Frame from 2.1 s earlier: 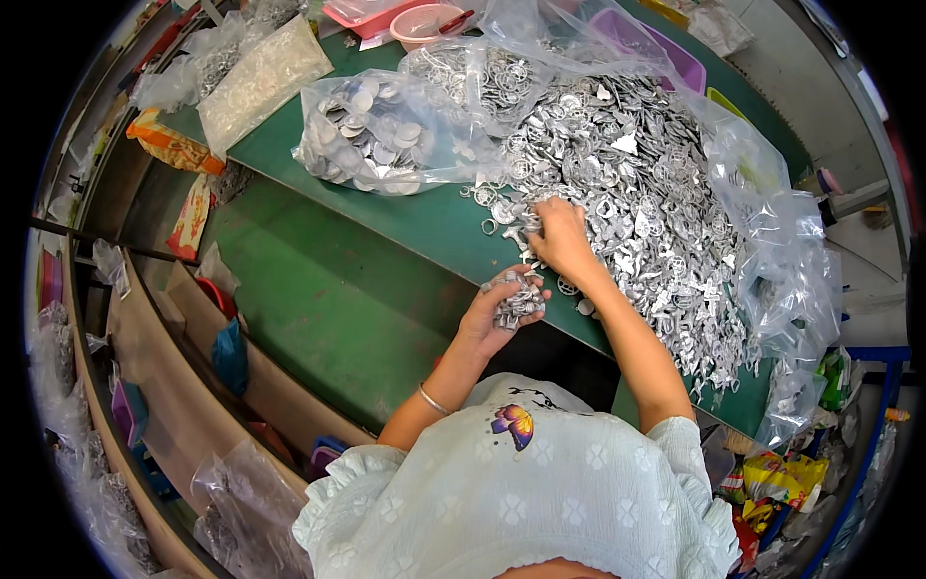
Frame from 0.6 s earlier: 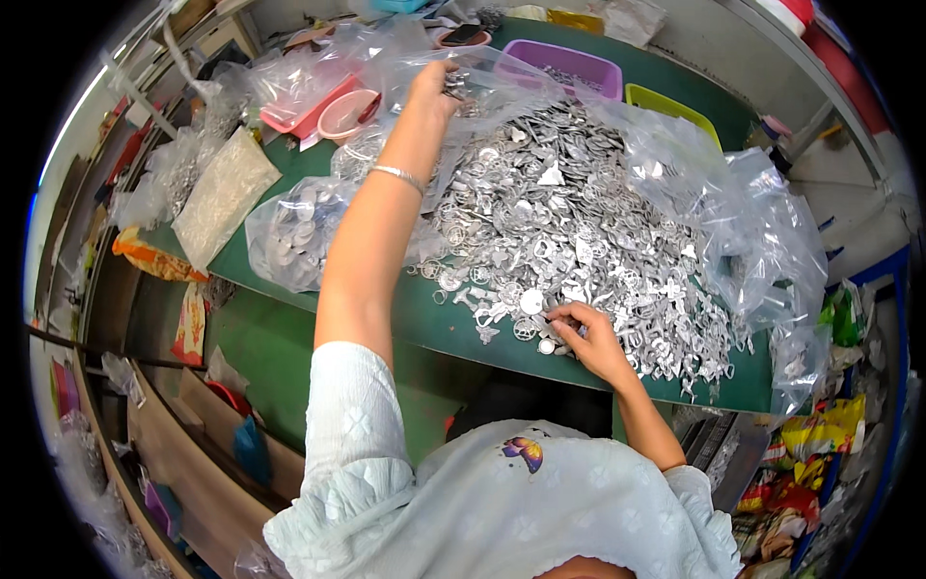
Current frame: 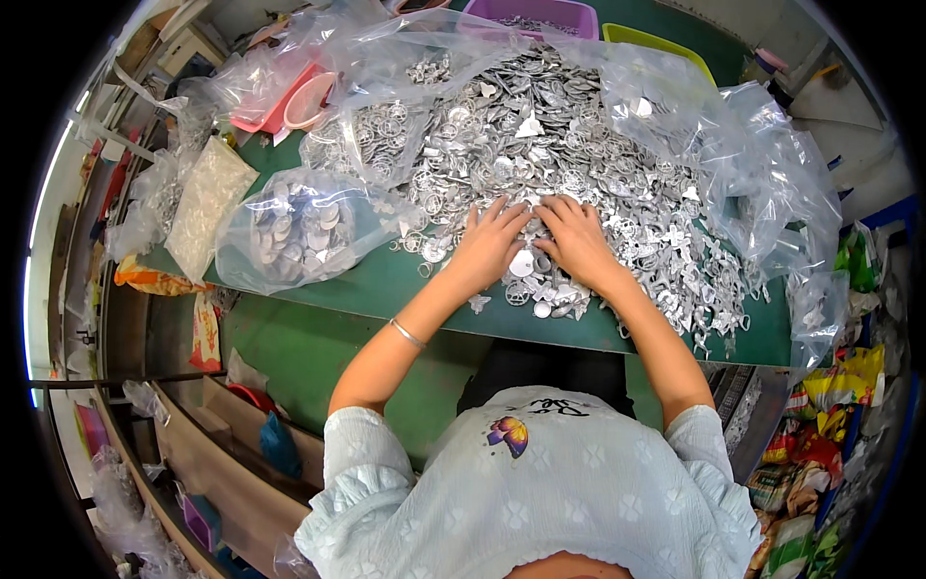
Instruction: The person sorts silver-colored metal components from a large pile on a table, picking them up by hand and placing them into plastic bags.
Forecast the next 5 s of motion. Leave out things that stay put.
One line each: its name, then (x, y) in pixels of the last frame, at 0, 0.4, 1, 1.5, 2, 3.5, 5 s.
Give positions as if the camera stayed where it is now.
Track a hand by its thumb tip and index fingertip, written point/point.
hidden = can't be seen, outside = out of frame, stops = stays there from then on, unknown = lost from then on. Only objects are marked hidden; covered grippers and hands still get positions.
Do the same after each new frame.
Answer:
bunch of triangular metal pieces: hidden hidden hidden (515, 236) (508, 264) (475, 239) (506, 343)
left hand: (519, 241)/(527, 217) (471, 256)/(480, 238) (487, 225)/(491, 206) (506, 218)/(516, 217) (509, 250)/(510, 232) (487, 231)/(483, 221) (500, 319)/(515, 326)
right hand: (541, 240)/(543, 208) (581, 217)/(592, 205) (571, 208)/(578, 204) (564, 225)/(563, 227) (532, 219)/(528, 202) (588, 213)/(600, 195) (520, 278)/(529, 261)

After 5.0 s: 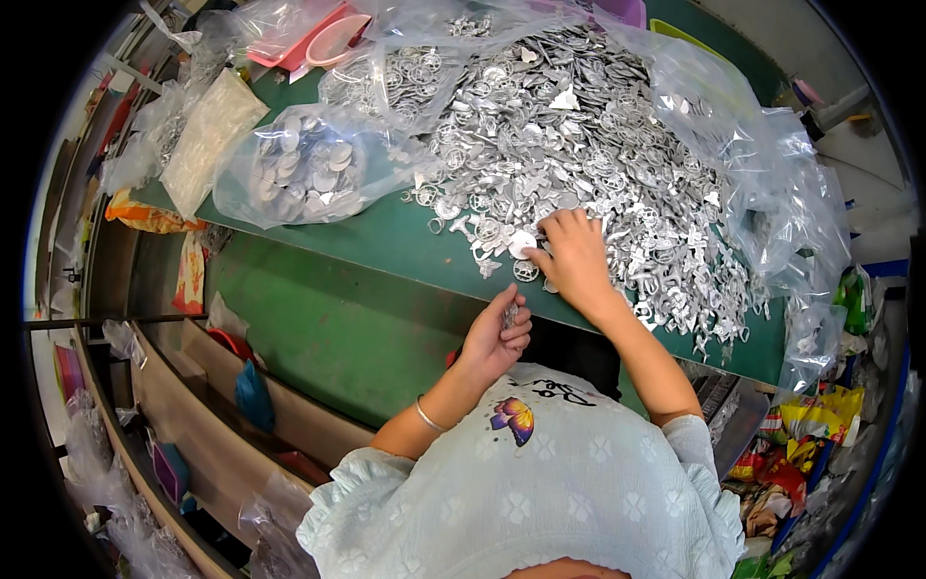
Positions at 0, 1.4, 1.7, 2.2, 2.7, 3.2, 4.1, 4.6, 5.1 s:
bunch of triangular metal pieces: (511, 314) (509, 334) (480, 334) (467, 333) (513, 330) (503, 329) (501, 331) (514, 331) (515, 331)
round silver disc: (522, 245) hidden (423, 235) hidden hidden hidden hidden hidden hidden
round silver disc: hidden hidden hidden hidden hidden hidden (576, 192) (647, 205) (687, 105)
left hand: (508, 289)/(522, 297) (510, 304)/(520, 291) (483, 306)/(492, 293) (471, 306)/(482, 297) (518, 304)/(526, 285) (507, 306)/(515, 287) (505, 307)/(511, 287) (521, 305)/(528, 286) (521, 305)/(529, 287)
right hand: (534, 249)/(546, 233) (533, 258)/(546, 246) (438, 237)/(444, 220) (427, 211)/(419, 194) (561, 220)/(567, 206) (563, 213)/(568, 205) (590, 191)/(589, 191) (656, 199)/(647, 187) (705, 125)/(704, 112)

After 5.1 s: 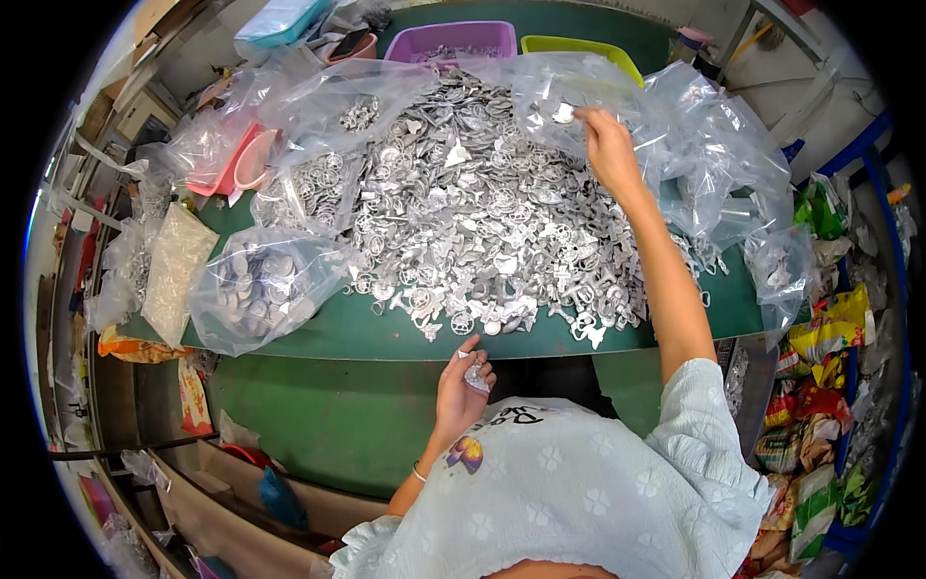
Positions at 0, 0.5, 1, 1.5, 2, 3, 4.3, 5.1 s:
bunch of triangular metal pieces: (476, 378) (476, 373) (482, 370) (468, 282) (466, 291) (462, 306) (392, 308) (389, 310)
curved silver metal piece: hidden hidden (552, 230) (539, 271) (559, 252) hidden hidden hidden
left hand: (473, 353)/(477, 335) (478, 351)/(488, 337) (485, 342)/(494, 326) (485, 268)/(486, 270) (318, 175)/(317, 180) (468, 297)/(465, 270) (395, 299)/(383, 284) (396, 303)/(386, 286)
right hand: (585, 123)/(581, 111) (540, 200)/(543, 187) (550, 205)/(542, 213) (535, 261)/(529, 258) (561, 250)/(554, 230) (515, 205)/(520, 182) (339, 180)/(338, 175) (528, 242)/(533, 223)

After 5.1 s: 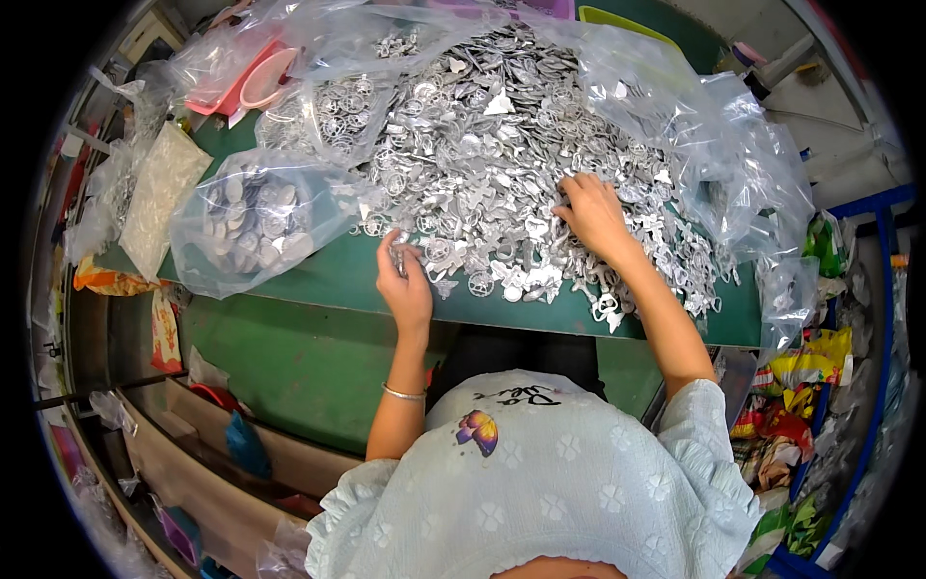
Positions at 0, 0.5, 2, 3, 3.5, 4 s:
bunch of triangular metal pieces: (398, 258) (397, 258) (429, 231) (485, 290) (492, 299) (498, 303)
bunch of metal ring pieces: hidden hidden hidden (690, 236) (686, 227) (682, 218)
left hand: (407, 251)/(399, 231) (408, 248)/(400, 231) (445, 221)/(438, 206) (505, 285)/(508, 271) (513, 296)/(517, 282) (519, 299)/(523, 288)
right hand: (558, 209)/(566, 191) (627, 195)/(638, 190) (599, 240)/(609, 224) (688, 243)/(684, 234) (677, 252)/(676, 246) (685, 196)/(676, 198)

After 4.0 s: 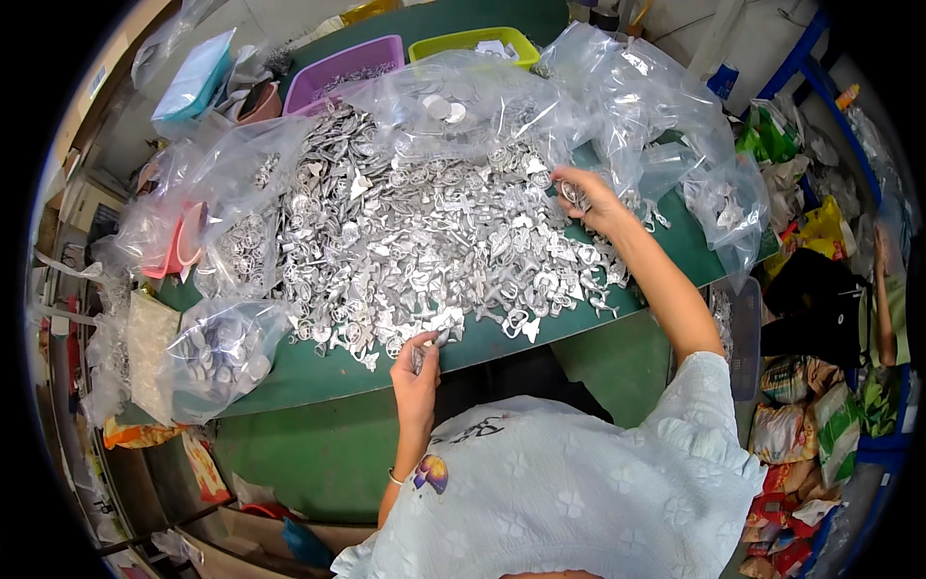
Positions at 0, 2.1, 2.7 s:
bunch of metal ring pieces: (573, 195) (547, 157) (538, 154)
right hand: (565, 173)/(558, 180) (528, 132)/(535, 147) (527, 130)/(525, 135)

